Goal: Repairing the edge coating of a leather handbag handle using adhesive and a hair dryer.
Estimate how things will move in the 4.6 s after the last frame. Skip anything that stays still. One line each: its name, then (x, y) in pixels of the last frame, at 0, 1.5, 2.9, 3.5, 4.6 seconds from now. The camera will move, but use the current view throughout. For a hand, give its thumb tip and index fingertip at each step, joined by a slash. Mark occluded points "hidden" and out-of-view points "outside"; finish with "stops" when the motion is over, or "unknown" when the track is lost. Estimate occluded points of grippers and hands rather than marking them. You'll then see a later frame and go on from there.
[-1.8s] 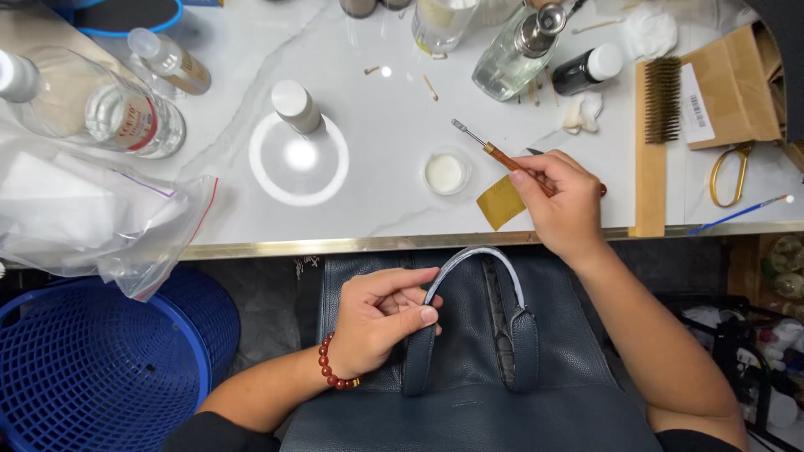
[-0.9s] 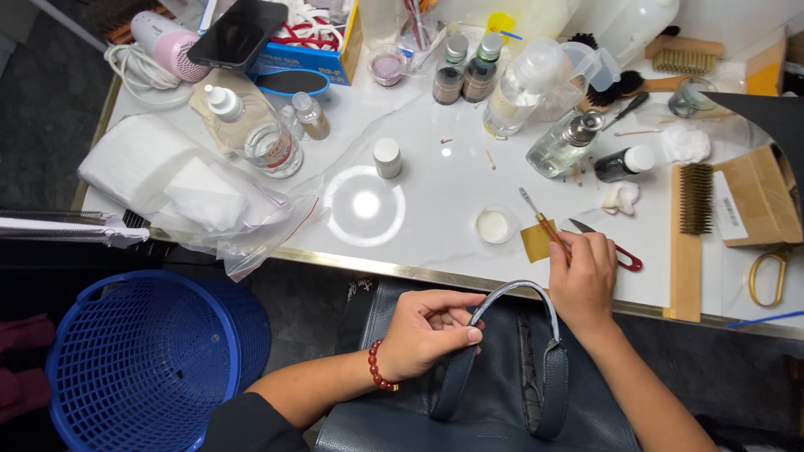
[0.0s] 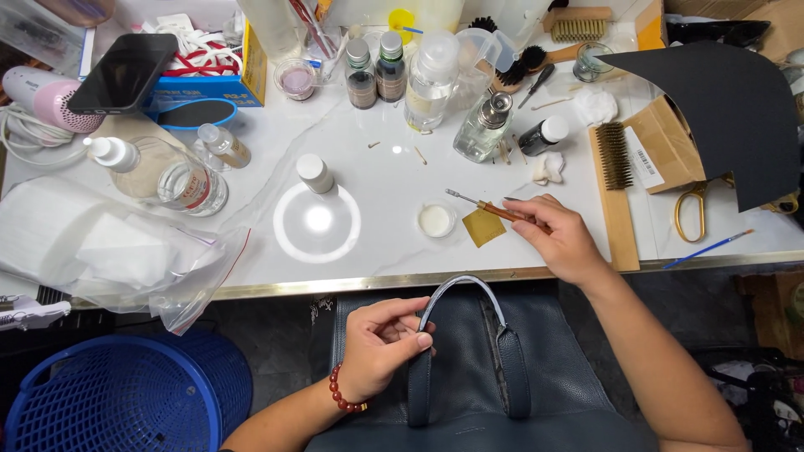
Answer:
dark navy leather handbag: (467, 389) (509, 377) (497, 368) (473, 371) (433, 393)
wooden-handled edge applicator: (492, 208) (478, 225) (460, 228) stops
white cotton wipe: (595, 105) (595, 105) (595, 105) (570, 116) (482, 345)
left hand: (425, 340)/(428, 302) (417, 320)/(418, 285) (445, 301)/(450, 275) (423, 311)/(427, 280) (430, 334)/(439, 309)
right hand: (516, 228)/(507, 205) (497, 238)/(498, 217) (568, 230)/(569, 209) (585, 122)/(583, 115) (499, 352)/(507, 325)

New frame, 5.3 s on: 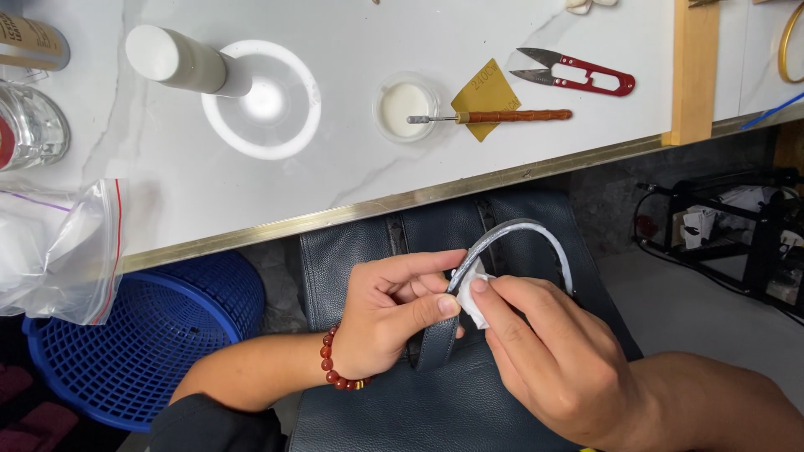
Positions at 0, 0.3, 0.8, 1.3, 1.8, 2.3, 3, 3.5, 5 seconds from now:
white cotton wipe: (474, 296) (475, 282) (459, 272) (463, 270) (491, 269) (517, 270) (650, 322) (692, 254) (516, 314)
left hand: (449, 302)/(463, 254) (458, 311)/(464, 274) (464, 320)/(467, 275) (469, 333)/(467, 285) (471, 341)/(468, 296) (478, 350)/(472, 302) (454, 310)/(454, 272) (445, 306)/(443, 269) (451, 314)/(443, 258)
right hand: (482, 305)/(479, 279) (479, 301)/(475, 279) (480, 297)/(485, 281) (485, 298)/(490, 281) (498, 296)/(506, 283) (510, 291)/(526, 281) (623, 356)/(660, 327) (718, 257)/(700, 224) (515, 311)/(536, 304)

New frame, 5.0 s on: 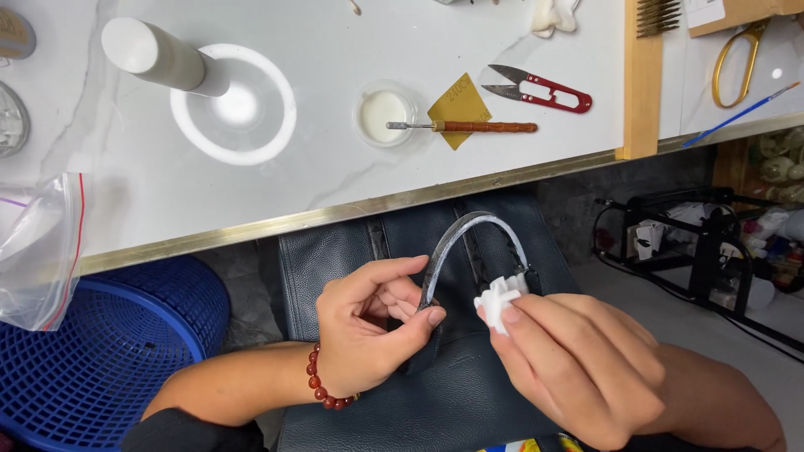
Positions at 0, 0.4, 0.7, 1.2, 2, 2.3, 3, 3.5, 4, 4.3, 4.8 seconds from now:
white cotton wipe: (500, 301) (455, 294) (451, 299) (464, 299) (487, 275) (504, 287) (630, 231) (519, 294) (496, 253) (504, 251) (508, 263)
left hand: (433, 315)/(424, 260) (436, 316)/(428, 267) (441, 317)/(434, 268) (456, 326)/(448, 278) (467, 346)/(455, 301) (462, 342)/(451, 300) (436, 314)/(429, 267) (439, 317)/(427, 272) (442, 325)/(428, 279) (444, 327)/(431, 284) (443, 326)/(429, 286)
right hand: (494, 309)/(514, 301) (473, 308)/(471, 285) (462, 306)/(462, 283) (475, 289)/(479, 274) (504, 273)/(516, 266) (510, 280)/(523, 276) (649, 247)/(667, 205) (513, 312)/(517, 305) (472, 272)/(468, 258) (479, 261)/(476, 252) (495, 267)/(502, 260)

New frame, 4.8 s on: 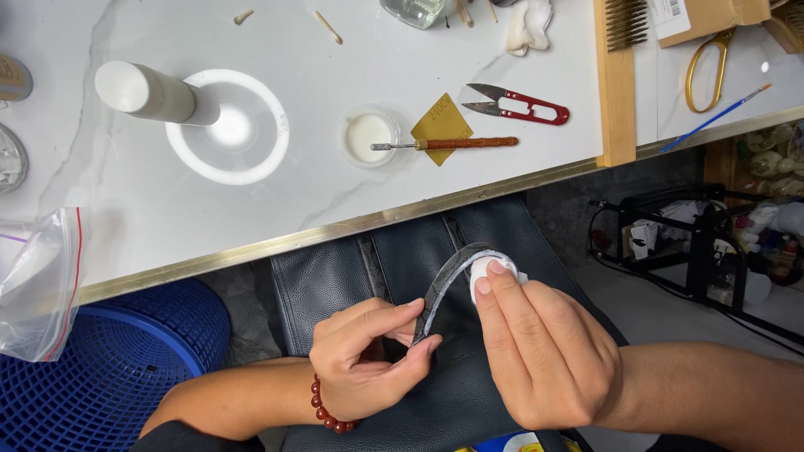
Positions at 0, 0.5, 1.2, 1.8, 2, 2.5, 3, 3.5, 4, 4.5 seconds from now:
dark navy leather handbag: (440, 345) (448, 340) (449, 341) (465, 340) (474, 337) (487, 334) (489, 333) (489, 334) (488, 334) (473, 344)
white cotton wipe: (492, 272) (503, 286) (576, 348) (562, 232) (560, 258) (568, 280) (561, 292) (557, 273) (536, 237) (543, 273)
left hand: (435, 335)/(418, 297) (433, 336)/(418, 296) (430, 333)/(412, 295) (405, 299)/(407, 264) (402, 295)/(407, 262) (406, 300)/(415, 265) (415, 315)/(421, 280) (424, 324)/(430, 290) (427, 326)/(433, 297) (439, 344)/(448, 311)
right hand: (481, 276)/(486, 270) (492, 292)/(500, 287) (573, 357)/(588, 330) (564, 238)/(565, 218) (561, 268)/(561, 248) (558, 296)/(560, 262) (552, 309)/(554, 286) (548, 293)/(545, 271) (529, 252)/(519, 228) (542, 300)/(522, 289)

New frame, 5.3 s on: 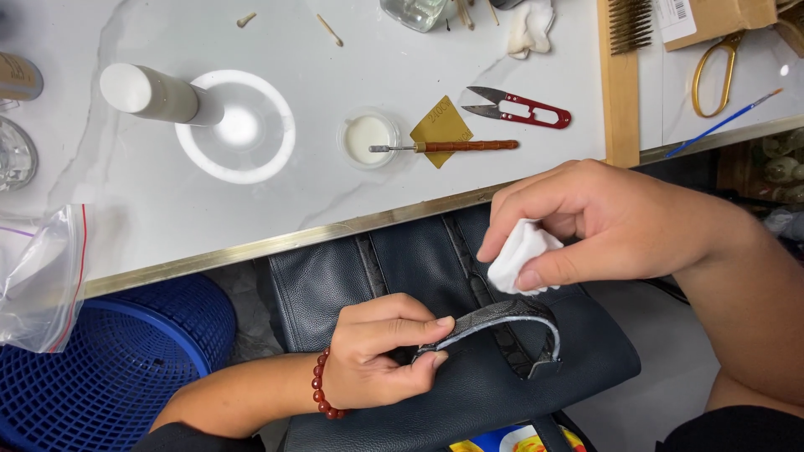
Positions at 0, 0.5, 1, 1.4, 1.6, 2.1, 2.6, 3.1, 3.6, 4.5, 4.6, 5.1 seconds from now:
dark navy leather handbag: (450, 339) (441, 338) (434, 337) (433, 337) (432, 338) (429, 335) (421, 336) (420, 336) (422, 334) (447, 342) (449, 343) (459, 343)
white cotton wipe: (523, 257) (495, 280) (477, 288) (480, 287) (483, 288) (466, 295) (451, 313) (449, 319) (503, 304) (584, 225) (564, 233) (550, 269)
left hand: (442, 354)/(448, 322) (445, 356)/(451, 322) (446, 358)/(452, 322) (445, 358)/(451, 323) (447, 358)/(453, 322) (448, 359)/(453, 327) (451, 362)/(405, 321) (452, 365)/(399, 326) (444, 358)/(391, 322) (429, 339)/(397, 306) stops
right hand: (527, 288)/(489, 268) (510, 309)/(494, 289) (497, 317)/(473, 301) (496, 317)/(483, 307) (499, 318)/(480, 304) (480, 327)/(464, 311) (470, 341)/(460, 323) (472, 339)/(460, 333) (522, 323)/(513, 329) (590, 237)/(564, 213) (570, 241)/(546, 216) (546, 271)/(523, 255)

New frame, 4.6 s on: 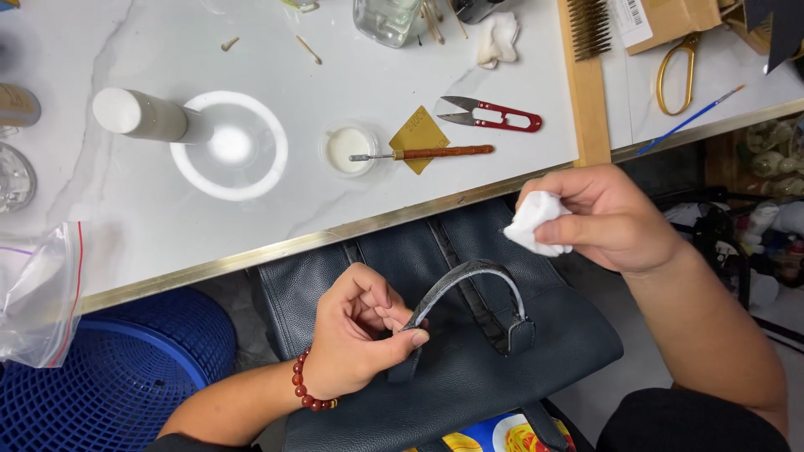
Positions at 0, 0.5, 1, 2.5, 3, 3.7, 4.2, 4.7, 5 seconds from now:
dark navy leather handbag: (437, 336) (446, 336) (447, 338) (448, 349) (444, 358) (390, 374) (391, 382) (387, 378) (399, 387)
white cotton wipe: (536, 223) (524, 257) (554, 203) (503, 87) (503, 87) (503, 87) (503, 87) (503, 87) hidden
left hand: (417, 334)/(385, 306) (416, 334)/(381, 307) (406, 323)/(382, 281) (393, 300)/(372, 255) (399, 312)/(379, 254) (381, 325)/(358, 274) (352, 342)/(329, 285) (328, 343)/(291, 318) (341, 336)/(303, 319)
right hand: (545, 232)/(521, 211) (524, 261)/(502, 248) (557, 203)/(540, 189) (573, 65)/(582, 39) (495, 113)/(517, 48) (500, 162)/(501, 132) unknown

